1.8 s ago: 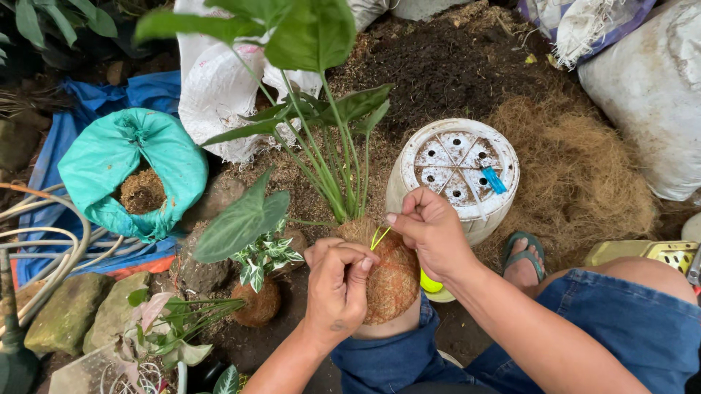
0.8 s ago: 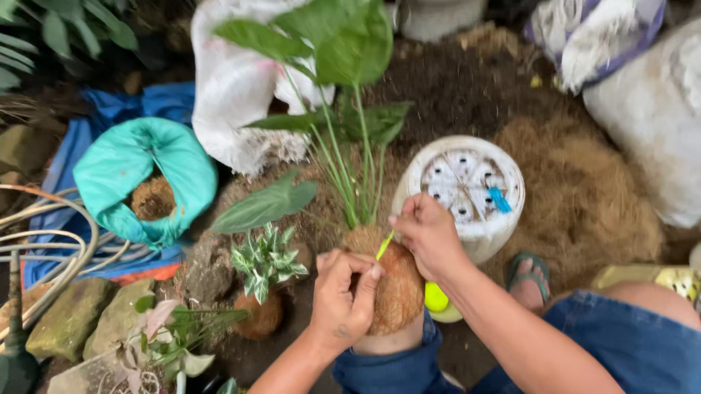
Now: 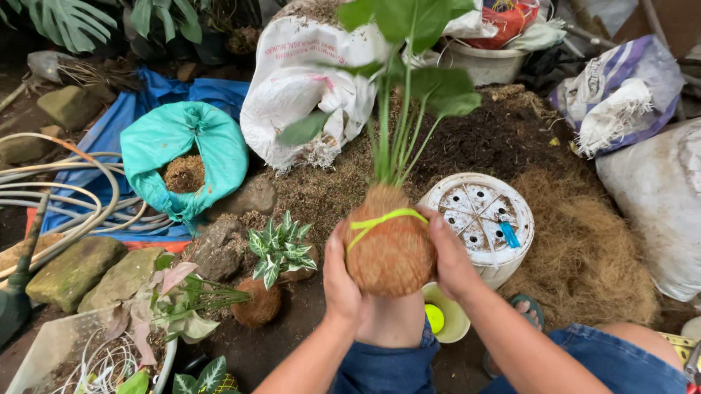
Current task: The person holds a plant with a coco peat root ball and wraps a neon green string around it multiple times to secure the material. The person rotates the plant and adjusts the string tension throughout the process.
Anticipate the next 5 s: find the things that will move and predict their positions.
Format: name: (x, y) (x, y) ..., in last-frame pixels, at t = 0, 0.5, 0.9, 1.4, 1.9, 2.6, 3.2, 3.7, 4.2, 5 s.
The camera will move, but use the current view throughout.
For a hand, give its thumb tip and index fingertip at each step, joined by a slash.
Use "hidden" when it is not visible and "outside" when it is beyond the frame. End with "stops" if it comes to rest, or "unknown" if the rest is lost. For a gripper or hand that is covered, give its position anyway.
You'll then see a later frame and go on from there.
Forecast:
leafy plant with coco fiber root ball: (389, 250) (454, 214) (471, 216) (467, 214) (463, 219) (442, 233) (386, 259) (387, 264) (387, 277) (390, 270)
neon green string: (386, 217) (427, 200) (464, 211) (458, 208) (461, 214) (424, 217) (384, 255) (417, 289) (504, 238) (400, 276)
left hand: (334, 241)/(351, 221) (399, 215)/(401, 185) (458, 277)/(416, 192) (439, 265)/(411, 194) (444, 271)/(410, 212) (389, 262)/(381, 209) (396, 285)/(368, 221) (397, 276)/(378, 225) (392, 282)/(373, 228) (372, 271)/(370, 234)
right hand: (436, 221)/(412, 213) (497, 185)/(450, 185) (499, 211)/(458, 199) (495, 207)/(450, 199) (489, 210)/(448, 197) (502, 214)/(458, 204) (401, 271)/(412, 228) (448, 343)/(437, 349) (476, 243)/(459, 220) (422, 271)/(423, 282)

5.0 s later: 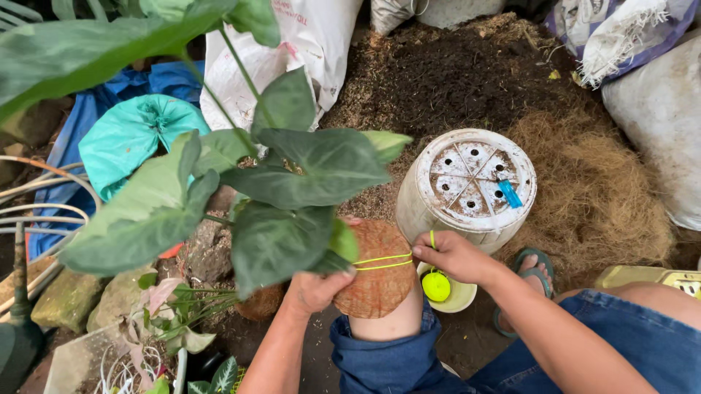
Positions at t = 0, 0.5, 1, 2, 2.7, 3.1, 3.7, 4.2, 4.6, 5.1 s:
leafy plant with coco fiber root ball: (375, 268) (380, 266) (369, 261) (361, 262) (353, 260) (356, 241) (375, 251) stops
neon green string: (392, 260) (398, 258) (381, 281) (406, 311) (371, 286) (380, 255) (390, 252) (420, 253) (415, 278) (422, 264)
left hand: (354, 274)/(347, 231) (343, 249)/(353, 209) (392, 308)/(354, 243) (372, 304)/(317, 238) (363, 301)/(319, 238) (351, 287)/(304, 230) (388, 290)/(378, 223) (380, 293)/(375, 232) stops
right hand: (415, 253)/(418, 263) (429, 267)/(439, 281) (394, 286)/(409, 292) (448, 338)/(455, 340) (399, 281)/(396, 281) (400, 251)/(397, 228) (397, 269)/(398, 231) (470, 238)/(492, 230) (482, 284)/(498, 279) (477, 248)/(490, 243)

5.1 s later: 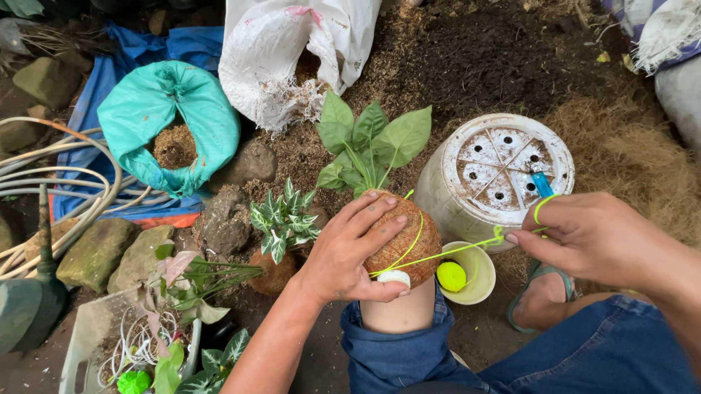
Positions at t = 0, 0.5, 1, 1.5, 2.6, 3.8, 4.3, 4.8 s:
leafy plant with coco fiber root ball: (401, 239) (401, 241) (392, 242) (390, 257) (382, 269) (381, 281) (381, 269) (371, 262)
neon green string: (449, 253) (430, 232) (406, 244) (384, 262) (390, 252) (347, 238) (415, 256) (387, 258)
left hand: (405, 285)/(402, 218) (403, 283)/(394, 219) (385, 290)/(375, 221) (364, 304)/(342, 218) (395, 310)/(348, 241) (388, 278)/(370, 211) (368, 288)/(362, 258) (353, 281)/(336, 230)
right hand: (513, 242)/(528, 237) (460, 201)/(474, 199) (412, 216)/(418, 222) (406, 244)/(422, 251) (423, 232)/(448, 234) (433, 254)/(448, 247) (476, 256)/(518, 260) (426, 256)/(449, 268)

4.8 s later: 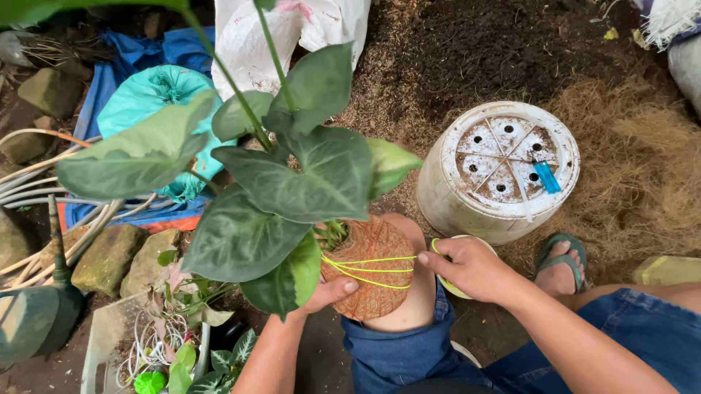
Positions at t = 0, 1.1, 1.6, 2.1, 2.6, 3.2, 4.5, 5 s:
leafy plant with coco fiber root ball: (367, 267) (365, 248) (367, 244) (376, 238) (376, 230) (374, 231) (358, 231) (375, 242)
neon green string: (386, 260) (387, 267) (381, 258) (375, 258) (396, 252) (410, 290) (375, 243) (378, 228)
left hand: (348, 287)/(332, 236) (339, 208)/(341, 203) (333, 202)/(344, 202) (337, 193)/(361, 192) (377, 227)/(352, 193) (364, 221)/(348, 191) (308, 222)/(323, 194) (377, 257)/(356, 207)
right hand: (424, 258)/(448, 269) (426, 285)/(458, 296) (414, 265)/(431, 278) (404, 263)/(423, 273) (405, 276)/(424, 286) (445, 324)/(472, 331) (399, 231)/(393, 215) (386, 248)/(405, 237)

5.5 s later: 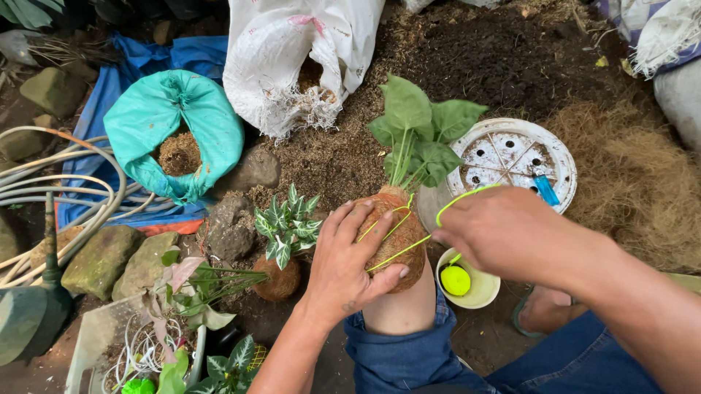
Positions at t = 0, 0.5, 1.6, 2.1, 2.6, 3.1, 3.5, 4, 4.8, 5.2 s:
leafy plant with coco fiber root ball: (388, 241) (382, 245) (377, 251) (377, 260) (377, 264) (372, 266) (379, 251) (377, 251) (376, 248) (368, 245)
neon green string: (405, 251) (410, 237) (383, 237) (378, 243) (387, 245) (377, 248) (383, 238) (381, 261) (404, 258) (378, 252)
left hand: (403, 270)/(386, 216) (392, 281)/(373, 229) (339, 270)/(336, 206) (399, 266)/(353, 201) (392, 274)/(352, 208) (377, 267)/(350, 212) (341, 223)/(354, 192) (376, 227)/(357, 210) (363, 222)/(364, 203) (337, 214)/(348, 191)
right hand: (443, 241)/(460, 233) (462, 203)/(487, 204) (417, 229)/(427, 230) (402, 244)/(426, 236) (429, 230)/(442, 223) (396, 232)/(407, 239) (411, 230)/(429, 246) (400, 261)/(422, 273) (451, 272)/(475, 286) (407, 255)/(407, 269)

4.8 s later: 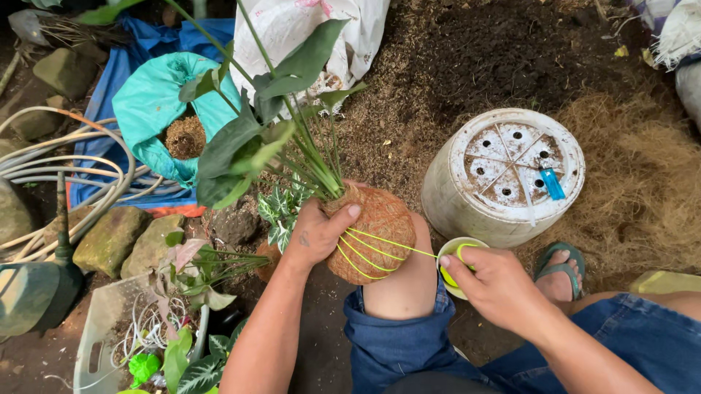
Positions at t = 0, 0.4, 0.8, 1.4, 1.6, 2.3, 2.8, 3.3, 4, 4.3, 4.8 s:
leafy plant with coco fiber root ball: (370, 234) (363, 232) (396, 218) (393, 217) (392, 223) (389, 221) (390, 223) (389, 222) (388, 226) (386, 224) (375, 233)
neon green string: (399, 245) (374, 238) (394, 226) (399, 236) (404, 241) (433, 247) (432, 263) (429, 258) (422, 256) (412, 246) (390, 241)
left hand: (357, 208)/(360, 190) (332, 200)/(346, 178) (348, 183)/(370, 183) (395, 225)/(399, 189) (391, 225)/(393, 190) (372, 223)/(388, 200) (370, 234)/(379, 207) (367, 225)/(375, 200) (369, 231)/(377, 206) (362, 228)/(372, 205) (337, 237)/(344, 208)
right hand: (445, 260)/(469, 275) (402, 243)/(402, 256) (422, 231)/(438, 248) (411, 226)/(421, 230) (441, 270)/(425, 244) (480, 270)/(468, 260) (481, 285)/(498, 304) (465, 272)/(480, 287) (461, 264)/(470, 279) (440, 246)/(448, 254) (414, 230)/(404, 222)

